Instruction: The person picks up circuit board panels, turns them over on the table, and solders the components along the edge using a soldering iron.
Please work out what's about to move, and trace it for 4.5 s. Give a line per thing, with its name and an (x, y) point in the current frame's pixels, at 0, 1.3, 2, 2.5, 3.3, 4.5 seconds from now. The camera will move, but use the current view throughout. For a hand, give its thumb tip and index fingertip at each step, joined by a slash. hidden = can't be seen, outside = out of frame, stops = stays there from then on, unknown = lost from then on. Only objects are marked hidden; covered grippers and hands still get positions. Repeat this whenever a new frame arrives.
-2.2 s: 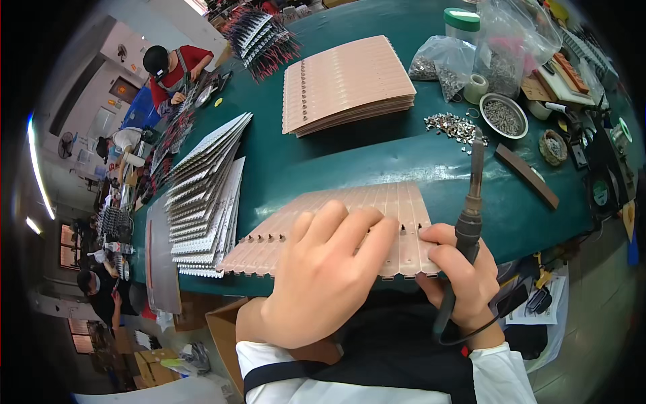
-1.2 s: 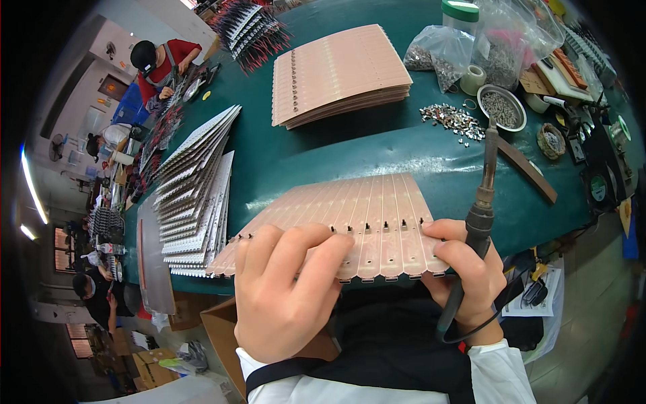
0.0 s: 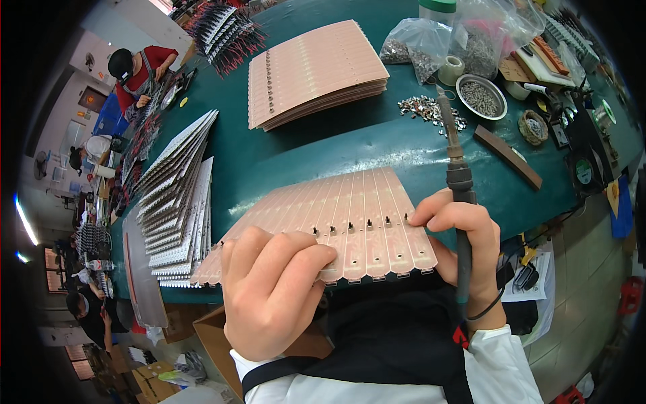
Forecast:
soldering iron: (459, 179) (438, 173) (377, 171) (389, 155) (453, 148) (421, 219)
left hand: (302, 276)/(323, 254) (315, 271)/(324, 254) (321, 274)/(321, 252) (311, 275)/(318, 248) (253, 281)/(254, 267) (294, 288)/(296, 289)
right hand: (408, 241)/(429, 224) (402, 250)/(419, 225) (392, 252)/(391, 221) (384, 250)/(394, 209) (423, 280)/(454, 206) (382, 243)/(404, 233)

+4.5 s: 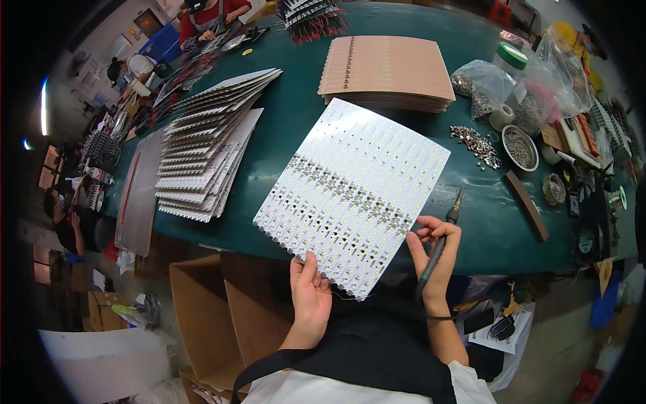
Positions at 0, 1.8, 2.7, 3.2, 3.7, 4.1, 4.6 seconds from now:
LED circuit board panel: (352, 192) (385, 184) stops
soldering iron: (448, 224) (458, 185) (378, 213) (362, 227) (355, 235) (355, 235) (366, 233)
thin solder wire: (341, 297) hidden (338, 240) (315, 217) (321, 219) stops
left hand: (307, 251)/(308, 254) (390, 254)/(405, 250) (341, 241)/(339, 240) (318, 214)/(317, 209) (324, 218)/(323, 215) stops
right hand: (408, 234)/(430, 231) (446, 185)/(451, 174) (350, 244)/(354, 230) (360, 243)/(360, 225) (361, 242)/(360, 228) (359, 242)/(359, 229) (370, 240)/(370, 228)

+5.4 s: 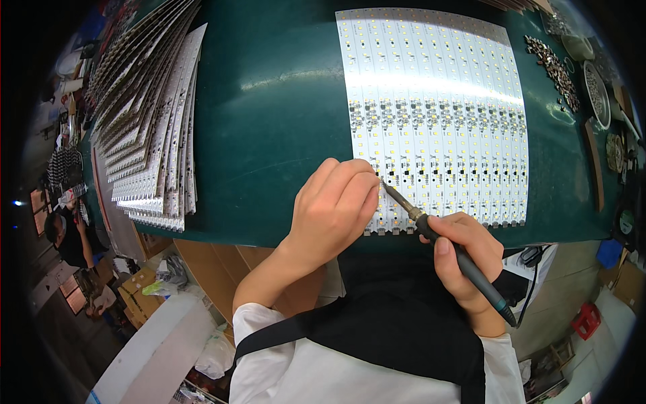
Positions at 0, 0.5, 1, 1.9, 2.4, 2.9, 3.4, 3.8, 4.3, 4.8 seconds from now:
soldering iron: (427, 226) (443, 225) (441, 224) (463, 224) (454, 220) (466, 223) (466, 221) (466, 224) (480, 223) (479, 224)
thin solder wire: (378, 179) (394, 181) (396, 181) (399, 181) (405, 181) (410, 181) (412, 181) (419, 181) (428, 180) (434, 181)
left hand: (370, 185)/(372, 180) (381, 187)/(384, 181) (382, 186)/(389, 182) (385, 183)/(386, 179) (399, 182)/(404, 179) (398, 184)/(396, 181) (408, 180)/(411, 175) (413, 182)/(417, 179) (422, 183)/(425, 176) (425, 183)/(429, 180)
right hand: (438, 239)/(433, 217) (452, 236)/(451, 217) (450, 233)/(449, 215) (473, 235)/(471, 218) (462, 231)/(461, 214) (471, 235)/(473, 217) (474, 231)/(474, 215) (474, 233)/(474, 217) (487, 233)/(488, 218) (487, 233)/(488, 219)

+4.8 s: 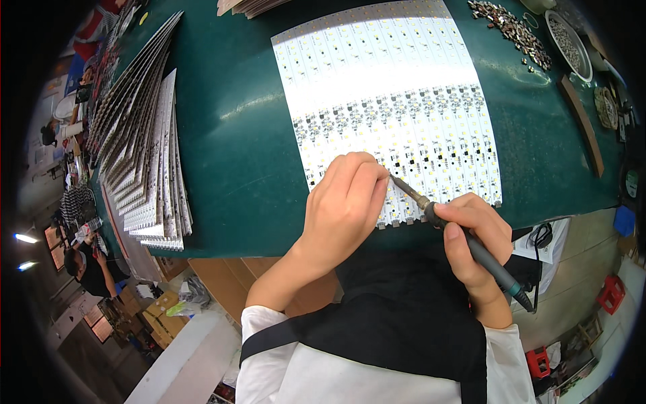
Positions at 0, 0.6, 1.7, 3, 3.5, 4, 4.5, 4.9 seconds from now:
soldering iron: (435, 213) (455, 211) (470, 207) (474, 205) (475, 206) (486, 204) (492, 204) (498, 202)
thin solder wire: (385, 176) (391, 175) hidden (422, 168) (429, 167) (436, 165) (444, 163) (451, 162)
left hand: (379, 179)/(379, 176) (377, 175)/(377, 166) (386, 182)/(390, 171) (414, 170)/(414, 164) (417, 170)/(419, 165) (428, 170)/(429, 162) (432, 169)/(439, 160) (442, 167)/(444, 160)
right hand: (448, 222)/(443, 206) (467, 220)/(465, 206) (481, 216)/(479, 201) (485, 215)/(482, 201) (486, 216)/(482, 202) (496, 214)/(494, 200) (503, 215)/(500, 200) (508, 212)/(505, 200)

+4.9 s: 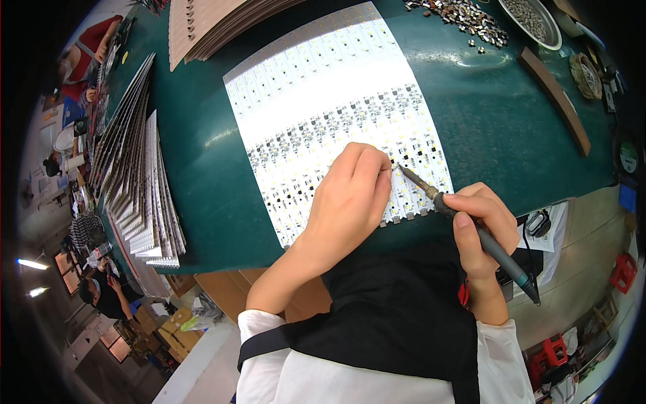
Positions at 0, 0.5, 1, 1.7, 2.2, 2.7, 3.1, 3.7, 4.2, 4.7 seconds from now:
LED circuit board panel: (333, 121) (333, 121) (333, 121) (333, 121) (333, 121) (333, 121) (333, 121) (333, 121) (330, 125) (493, 101)
soldering iron: (444, 203) (445, 202) (458, 198) (477, 196) (472, 197) (487, 192) (483, 195) (605, 134) (486, 182) hidden
thin solder wire: (393, 168) hidden hidden (412, 158) (423, 157) (434, 156) hidden hidden hidden hidden
left hand: (385, 174)/(384, 167) (390, 171)/(391, 165) (398, 168)/(399, 159) (404, 168)/(404, 160) (411, 166)/(414, 161) (422, 159)/(423, 149) (425, 162)/(428, 157) (415, 173)/(425, 159) (272, 208)/(266, 197) (383, 273)/(383, 262)
right hand: (457, 212)/(451, 199) (460, 211)/(454, 198) (471, 206)/(465, 194) (489, 205)/(485, 192) (484, 207)/(480, 193) (498, 201)/(494, 186) (494, 204)/(490, 190) (602, 126)/(604, 114) (468, 179)/(478, 179) unknown

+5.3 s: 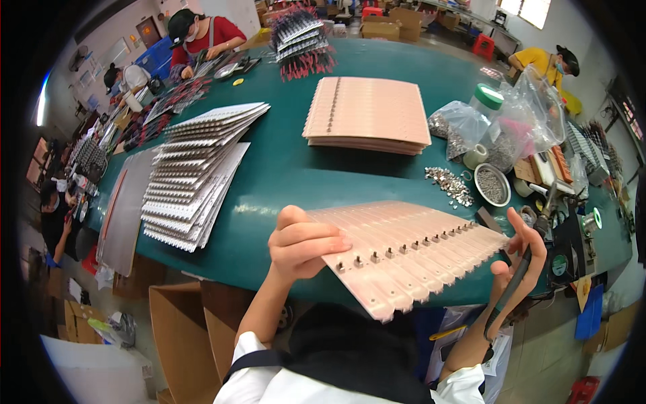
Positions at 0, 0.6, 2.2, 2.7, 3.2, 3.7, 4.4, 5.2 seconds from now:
LED circuit board panel: (404, 237) (359, 231) (363, 229) (365, 232) (350, 234) (374, 185) (396, 189) (379, 187)
soldering iron: (540, 228) (497, 236) (494, 232) (491, 240) (503, 247) (403, 272) (386, 264) (409, 267)
left hand: (341, 243)/(348, 240) (303, 247)/(293, 235) (291, 258)/(308, 239) (279, 265)/(305, 242) (257, 260)/(279, 230) (314, 220)/(322, 214) (334, 229)/(342, 223) (321, 226)/(330, 220)
right hand: (489, 271)/(522, 225) (468, 241)/(483, 225) (433, 262)/(460, 244) (420, 268)/(451, 253) (441, 269)/(472, 254) (407, 294)/(414, 267) (392, 282)/(391, 262) (411, 288)/(417, 262)

